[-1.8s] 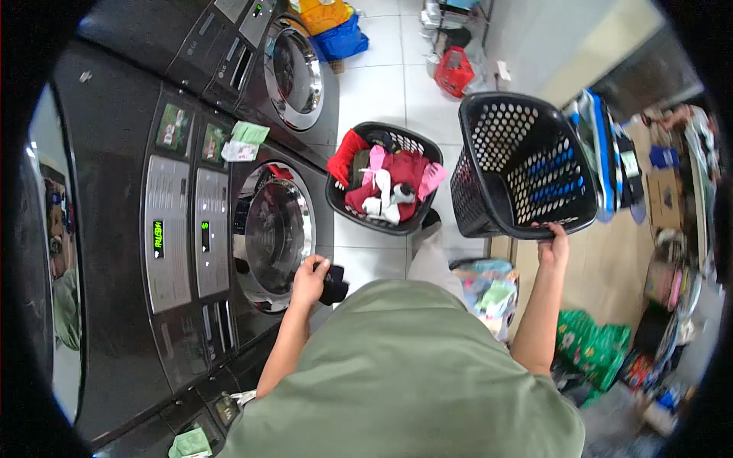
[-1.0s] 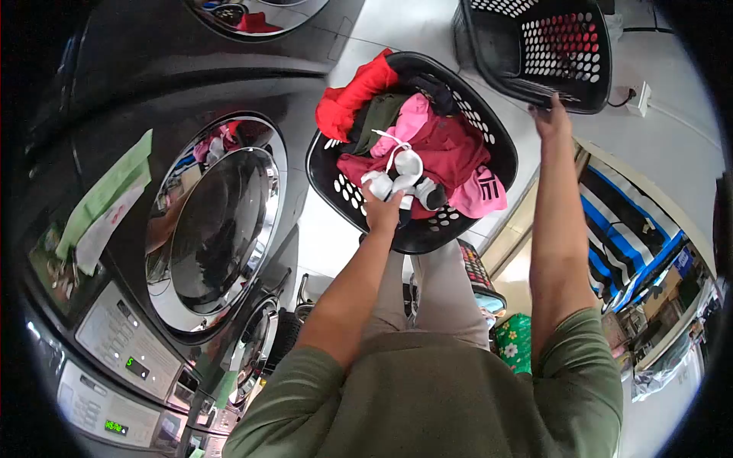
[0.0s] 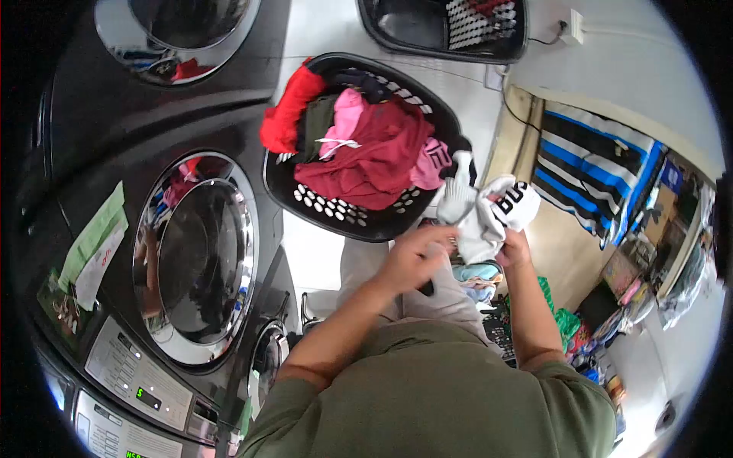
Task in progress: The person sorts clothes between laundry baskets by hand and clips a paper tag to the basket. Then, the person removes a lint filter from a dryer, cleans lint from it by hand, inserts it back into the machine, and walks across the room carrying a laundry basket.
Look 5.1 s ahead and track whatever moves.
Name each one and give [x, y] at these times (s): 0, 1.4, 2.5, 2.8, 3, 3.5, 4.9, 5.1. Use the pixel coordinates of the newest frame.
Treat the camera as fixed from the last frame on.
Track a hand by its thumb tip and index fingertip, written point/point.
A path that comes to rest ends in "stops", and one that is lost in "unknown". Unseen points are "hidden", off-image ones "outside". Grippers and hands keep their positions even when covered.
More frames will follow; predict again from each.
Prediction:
maroon drawstring shorts: [372, 160] [437, 8] [301, 38] stops
pink garment: [346, 117] [346, 117] outside [417, 38] stops
olive green garment: [316, 123] [316, 123] [369, 139] [354, 151] [404, 198] [539, 26] [428, 18] [428, 18]
black socks with neon green marks: hidden [319, 110] [319, 110] [319, 110] [319, 110] [319, 110] [488, 140] [473, 136]
black shirt with white label: [357, 85] [357, 85] [357, 85] [357, 85] [357, 85] [357, 85] [359, 142] [366, 156]
left hand: [446, 251]/[456, 233] [336, 166]/[318, 160] [348, 151]/[316, 141] [392, 187]/[387, 186] [433, 303]/[416, 294] [326, 180]/[302, 170] [331, 165]/[324, 166] [426, 262]/[423, 252]
right hand: [494, 231]/[492, 199] [474, 12]/[485, 12] outside [458, 110]/[431, 59] [411, 205]/[399, 192] unknown

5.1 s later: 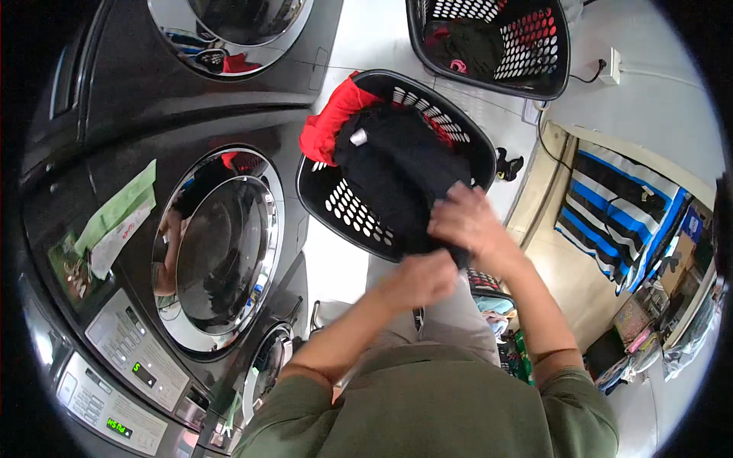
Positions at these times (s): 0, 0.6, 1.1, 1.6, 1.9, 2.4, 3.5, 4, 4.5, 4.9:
black shirt with white label: [403, 177] [472, 308] [655, 204] outside [501, 355] [590, 456] [469, 42] stops
black elastic-waist pants: hidden hidden outside outside outside outside [396, 153] [435, 215] [381, 405] outside
left hand: [447, 289]/[445, 279] [298, 391]/[297, 370] [289, 381]/[224, 309] unknown
right hand: [461, 246]/[439, 227] [611, 386]/[625, 374] unknown

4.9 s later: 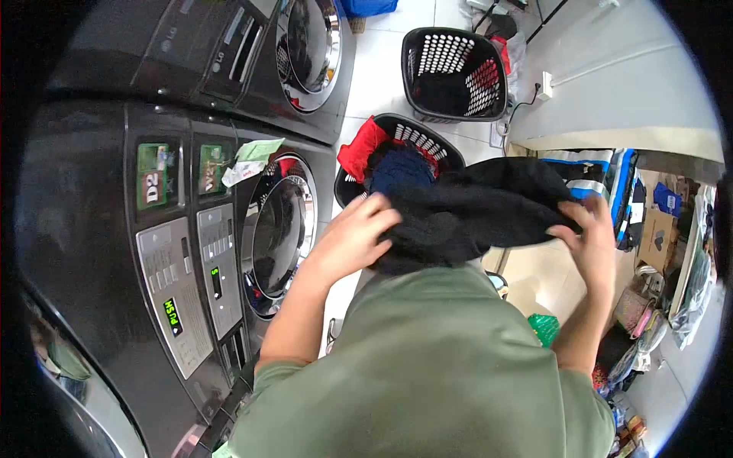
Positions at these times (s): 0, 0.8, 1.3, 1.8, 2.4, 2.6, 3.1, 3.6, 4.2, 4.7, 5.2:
black elastic-waist pants: [470, 215] [683, 143] hidden [548, 125] [479, 126] [474, 56] [424, 86] [424, 86] [424, 86] hidden hidden
navy blue shorts: [400, 171] [400, 171] [400, 171] [400, 171] [400, 171] [400, 171] [411, 159] [409, 155] [451, 120] [450, 83] [398, 86]
orange-red underwear with white band: hidden hidden hidden hidden hidden hidden hidden [394, 155] [394, 155] [416, 188] [392, 179]

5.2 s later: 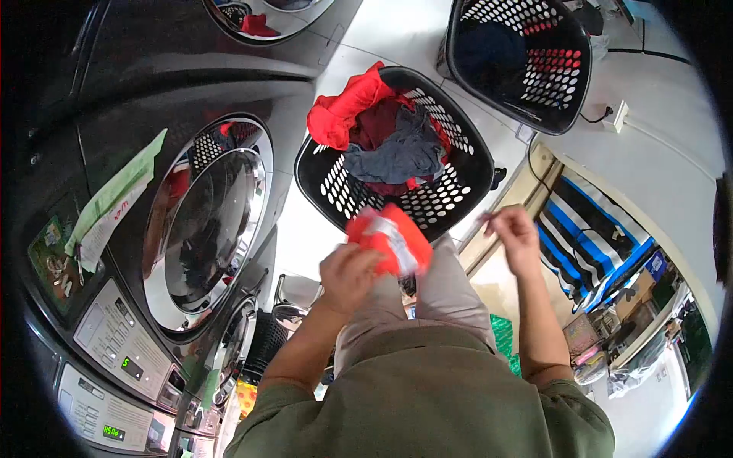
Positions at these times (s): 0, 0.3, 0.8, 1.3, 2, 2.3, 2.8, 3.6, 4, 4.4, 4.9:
orange-red underwear with white band: [389, 240] [481, 193] [516, 43] [516, 43] [516, 43] [516, 43] [516, 43] hidden hidden hidden hidden
slate gray underwear: [399, 152] [399, 152] [409, 159] [467, 251] [503, 63] [503, 63] [503, 63] hidden hidden hidden hidden
burgundy boxer shorts: [374, 124] [374, 124] [374, 124] [374, 124] [428, 232] [416, 272] [490, 215] [471, 50] stops
light gray underwear: hidden hidden hidden hidden [408, 171] [408, 171] [408, 171] [424, 140] [492, 178] [540, 51] [504, 46]
red shirt: hidden hidden [378, 149] [378, 149] [378, 149] [378, 149] [378, 149] [378, 149] [407, 138] [423, 155] [411, 232]
left hand: [394, 273]/[399, 265] [436, 218]/[439, 198] [406, 210]/[407, 208] [421, 295]/[428, 285] [433, 297]/[436, 293] [383, 322]/[376, 298] [466, 247]/[506, 242] [428, 160]/[419, 152] [396, 141]/[380, 132] [429, 216]/[424, 199] [309, 242]/[283, 208]
right hand: [481, 231]/[481, 223] [491, 224]/[501, 198] [474, 209]/[473, 185] [536, 215]/[526, 219] [466, 276]/[447, 268] [491, 296]/[495, 273] [535, 254]/[560, 217] [532, 152]/[538, 134] [514, 161]/[520, 139] [566, 144]/[582, 109] [536, 241]/[532, 225]

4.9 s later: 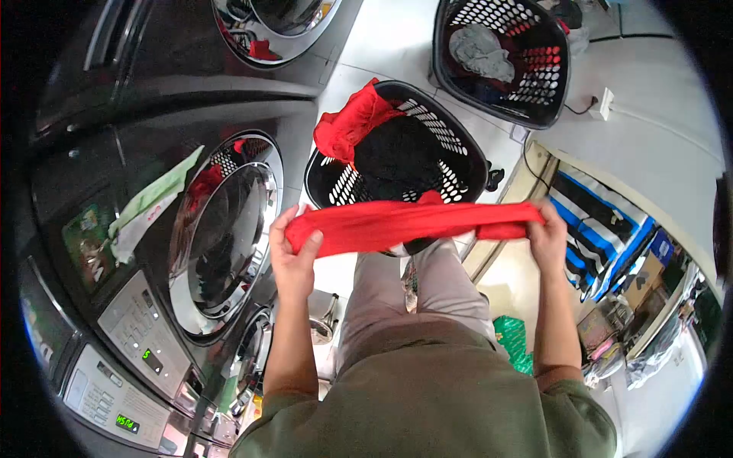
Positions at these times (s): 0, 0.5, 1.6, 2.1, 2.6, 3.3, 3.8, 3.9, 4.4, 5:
red shirt: [412, 223] [478, 339] [534, 80] [531, 34] [488, 58] stops
red shirt: [352, 123] [352, 123] [352, 123] [352, 123] [360, 113] [526, 342] [494, 228] [514, 226] [538, 155] [538, 148]
left hand: [323, 235]/[299, 208] [277, 415]/[271, 409] unknown
right hand: [527, 223]/[521, 208] [612, 428]/[614, 412] unknown

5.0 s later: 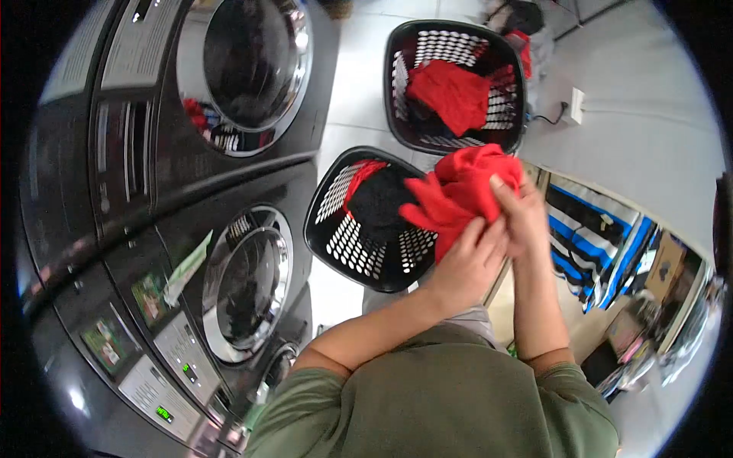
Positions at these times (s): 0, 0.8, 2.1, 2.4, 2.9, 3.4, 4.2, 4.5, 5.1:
red shirt: [464, 192] [438, 98] stops
black pants with red tag: [383, 202] [379, 198] [456, 281] [414, 291] [514, 71] [464, 121] [406, 125] stops
gray boxer briefs with striped waistband: hidden hidden [390, 192] [390, 192] [390, 192] [391, 191] [393, 189] [432, 194] [431, 99]
red garment: [362, 179] [362, 179] [362, 179] [362, 179] [362, 179] [362, 179] [362, 179] [370, 181] [384, 232]
left hand: [488, 264]/[502, 235] [380, 211]/[379, 218] [408, 337]/[432, 323] [422, 336]/[439, 311] [490, 140]/[498, 107] [438, 112]/[421, 98] [371, 250]/[374, 246] [363, 193]/[349, 186] [396, 285]/[392, 271]
right hand: [502, 179]/[494, 169] [446, 210]/[447, 190] [485, 266]/[468, 248] [478, 282]/[463, 251] [567, 139]/[572, 98] [499, 126]/[503, 105] [385, 197]/[379, 189] [446, 179]/[457, 170] [409, 262]/[393, 250]

